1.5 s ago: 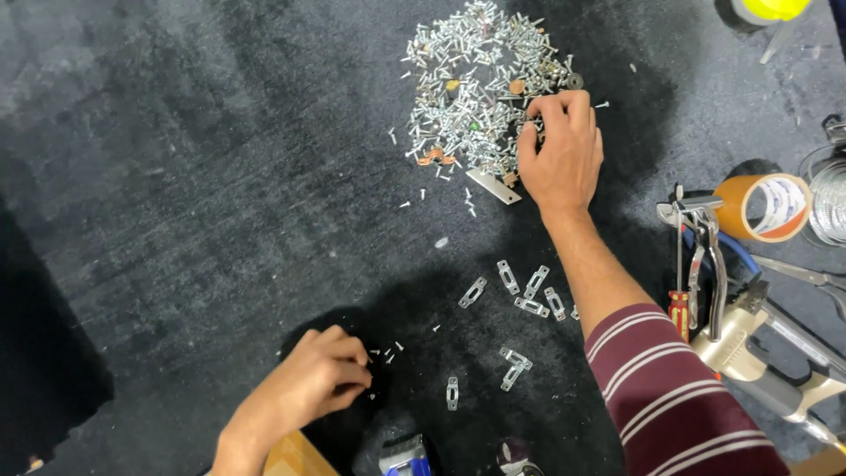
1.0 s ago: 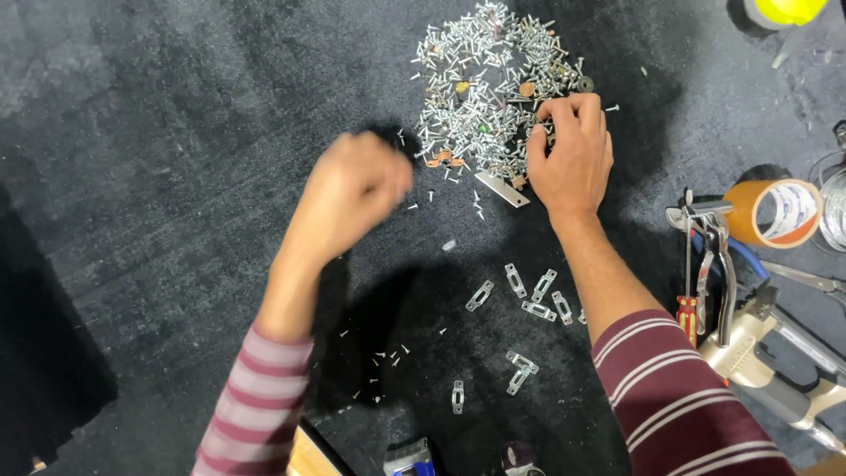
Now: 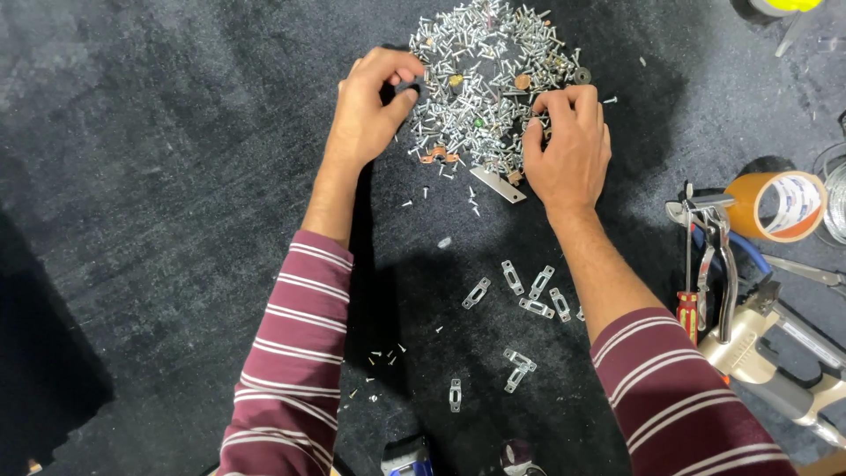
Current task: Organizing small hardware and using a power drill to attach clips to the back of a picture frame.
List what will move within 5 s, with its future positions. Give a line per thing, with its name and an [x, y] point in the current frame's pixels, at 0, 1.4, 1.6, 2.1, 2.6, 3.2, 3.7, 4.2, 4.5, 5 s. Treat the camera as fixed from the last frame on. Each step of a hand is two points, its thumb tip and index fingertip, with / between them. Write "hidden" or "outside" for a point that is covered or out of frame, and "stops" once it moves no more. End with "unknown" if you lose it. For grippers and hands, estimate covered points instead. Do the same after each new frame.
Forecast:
left hand: [406, 95]/[421, 74] [429, 101]/[440, 89] [443, 104]/[440, 91] [409, 77]/[407, 80] [380, 56]/[392, 54] [377, 139]/[373, 154] [397, 408]/[404, 411] outside outside [445, 440]/[443, 426]
right hand: [540, 124]/[538, 116] [543, 124]/[539, 115] [540, 124]/[538, 114] [541, 124]/[539, 114] [542, 122]/[539, 114] [534, 122]/[543, 122] [655, 118]/[645, 109] [728, 380]/[710, 379] outside outside

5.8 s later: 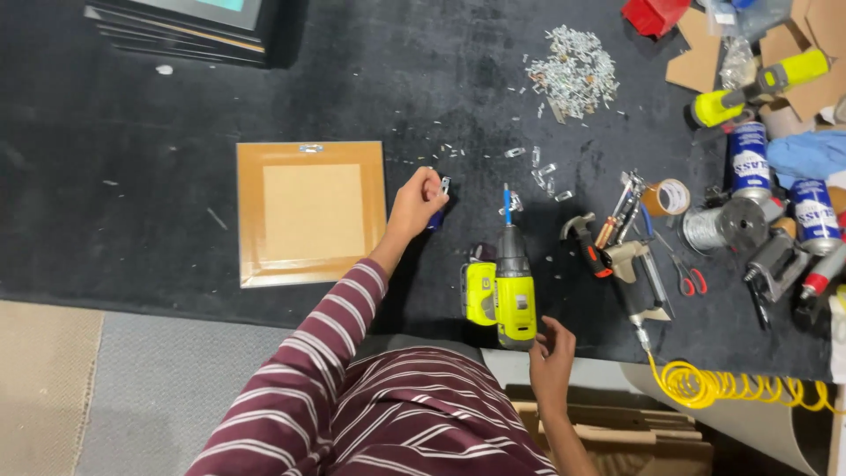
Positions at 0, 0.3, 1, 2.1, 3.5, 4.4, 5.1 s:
lime green cordless drill with blue bit: [512, 291] [512, 291] [512, 291] [512, 291] [512, 291] [511, 311] [383, 346]
small silver metal hanger clip: [444, 186] [386, 194] [317, 301] [315, 279] hidden hidden [277, 273]
small silver screw: hidden hidden hidden hidden hidden [369, 228] [250, 231]
left hand: [444, 197]/[435, 191] [387, 203]/[386, 199] [306, 306]/[296, 305] [305, 286]/[301, 278] [429, 170]/[432, 173] [367, 229]/[372, 221] [247, 229]/[258, 224]
right hand: [535, 341]/[542, 320] [514, 382]/[512, 369] [324, 302]/[327, 292] [319, 281]/[317, 272] [512, 381]/[506, 377] [484, 319]/[499, 304] [368, 373]/[388, 336]

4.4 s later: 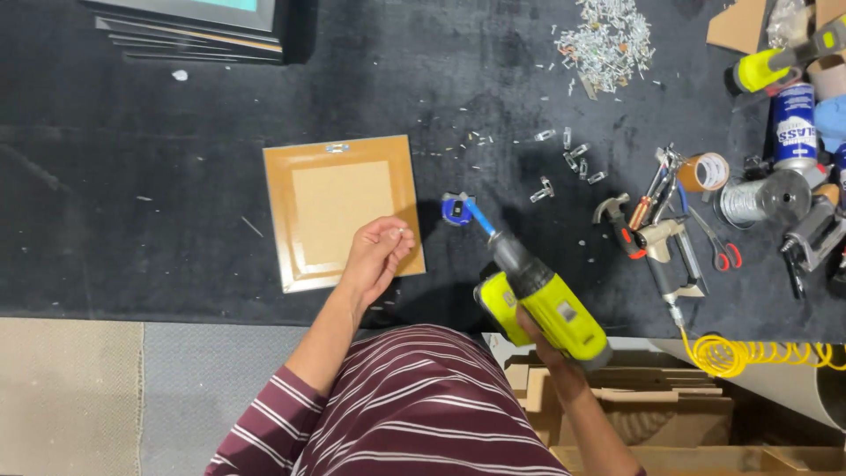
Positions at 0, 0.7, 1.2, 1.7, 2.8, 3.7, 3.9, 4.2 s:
lime green cordless drill with blue bit: [545, 299] [400, 360] [398, 354] [406, 351] [343, 311] [333, 303] [331, 300] [322, 301]
small silver metal hanger clip: hidden [319, 284] [319, 284] [319, 284] [359, 278] stops
small silver screw: [403, 231] [295, 253] [278, 250] [290, 250] hidden hidden hidden hidden
left hand: [400, 232]/[405, 223] [292, 252]/[302, 245] [274, 250]/[282, 244] [291, 251]/[296, 240] [345, 276]/[370, 277] [351, 283]/[367, 281] stops
right hand: [518, 308]/[531, 292] [419, 377]/[435, 341] [408, 367]/[418, 344] [414, 365]/[429, 342] [368, 329]/[401, 316] [359, 321]/[392, 306] [356, 321]/[390, 305] [351, 322]/[385, 307]

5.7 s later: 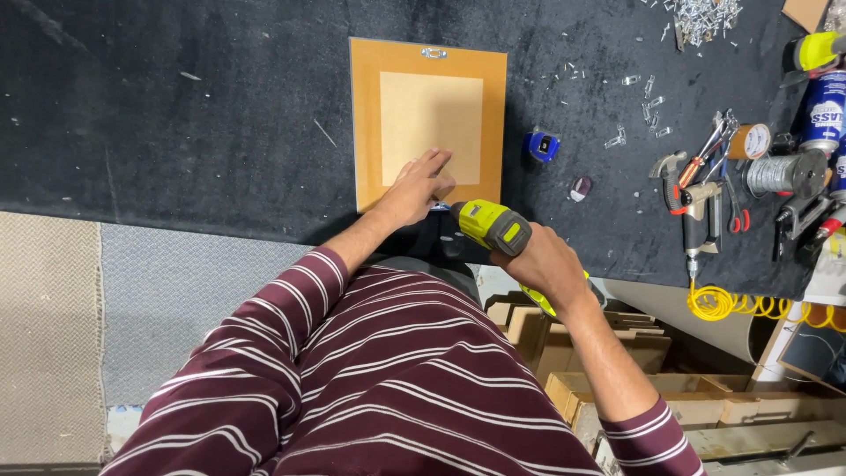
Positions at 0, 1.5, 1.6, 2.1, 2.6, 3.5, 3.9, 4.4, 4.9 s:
lime green cordless drill with blue bit: [497, 229] [609, 242] [625, 240] hidden hidden hidden hidden hidden hidden
small silver screw: hidden hidden hidden hidden hidden [615, 146] [598, 156] stops
left hand: [432, 206]/[457, 183] [445, 186]/[460, 171] [465, 166]/[473, 159] [555, 91]/[561, 82] [574, 75]/[577, 75] [612, 142]/[618, 138] [593, 152]/[598, 146] [599, 151]/[602, 143] [599, 147]/[604, 142]
right hand: [482, 247]/[504, 242] [589, 259]/[586, 250] [599, 249]/[596, 242] unknown

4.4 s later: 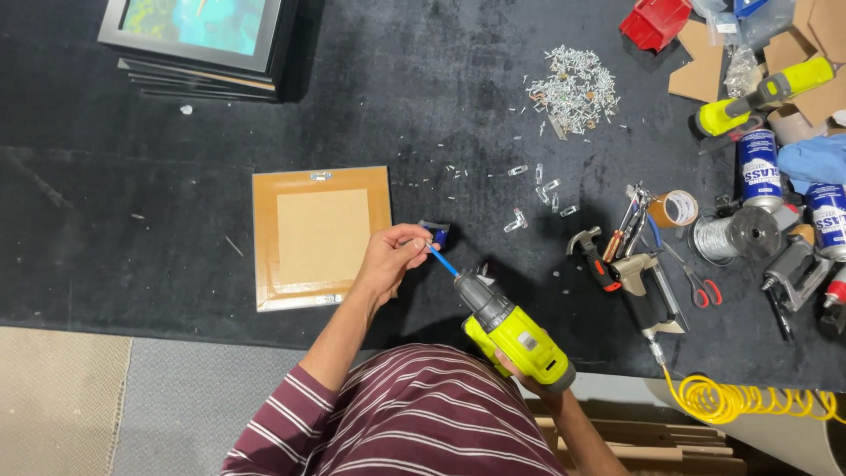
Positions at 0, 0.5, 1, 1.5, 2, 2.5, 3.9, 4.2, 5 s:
small silver screw: [428, 247] [439, 244] [411, 253] [379, 264] [403, 251] hidden [460, 231] stops
left hand: [425, 241]/[430, 233] [436, 237]/[441, 232] [410, 250]/[414, 244] [377, 260]/[381, 252] [401, 248]/[407, 242] [434, 188]/[439, 191] [433, 160]/[438, 156] [450, 174]/[458, 166] [472, 169]/[472, 166]

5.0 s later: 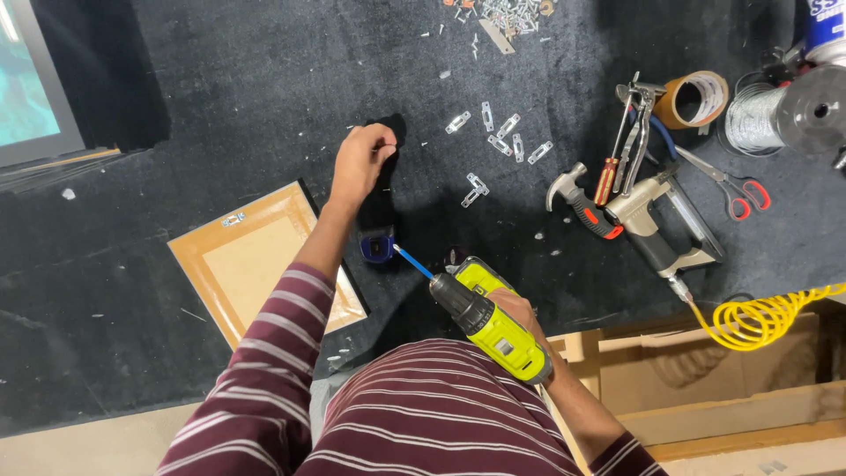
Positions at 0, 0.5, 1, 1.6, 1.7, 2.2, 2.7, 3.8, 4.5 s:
lime green cordless drill with blue bit: [494, 331] [497, 326] [496, 322] [490, 320] [482, 329] [426, 371] [341, 412] [247, 420] [237, 433]
small silver metal hanger clip: hidden hidden hidden hidden hidden hidden [172, 450] [293, 341] [293, 343]
small silver screw: [395, 247] [399, 240] [398, 237] [355, 232] [339, 245] [246, 328] [168, 381] hidden hidden
left hand: [394, 148]/[393, 145] [374, 164]/[378, 153] [371, 151]/[371, 150] [304, 263]/[309, 249] [287, 288]/[290, 269] [210, 369]/[211, 354] [126, 419]/[124, 410] [271, 355]/[293, 344] [265, 352]/[287, 330]
right hand: [472, 334]/[474, 319] [469, 333]/[471, 316] [461, 327]/[465, 310] [465, 344]/[466, 327] [463, 349]/[462, 332] [416, 381]/[406, 367] [343, 433]/[325, 419] [236, 457]/[281, 427] [223, 469]/[265, 434]

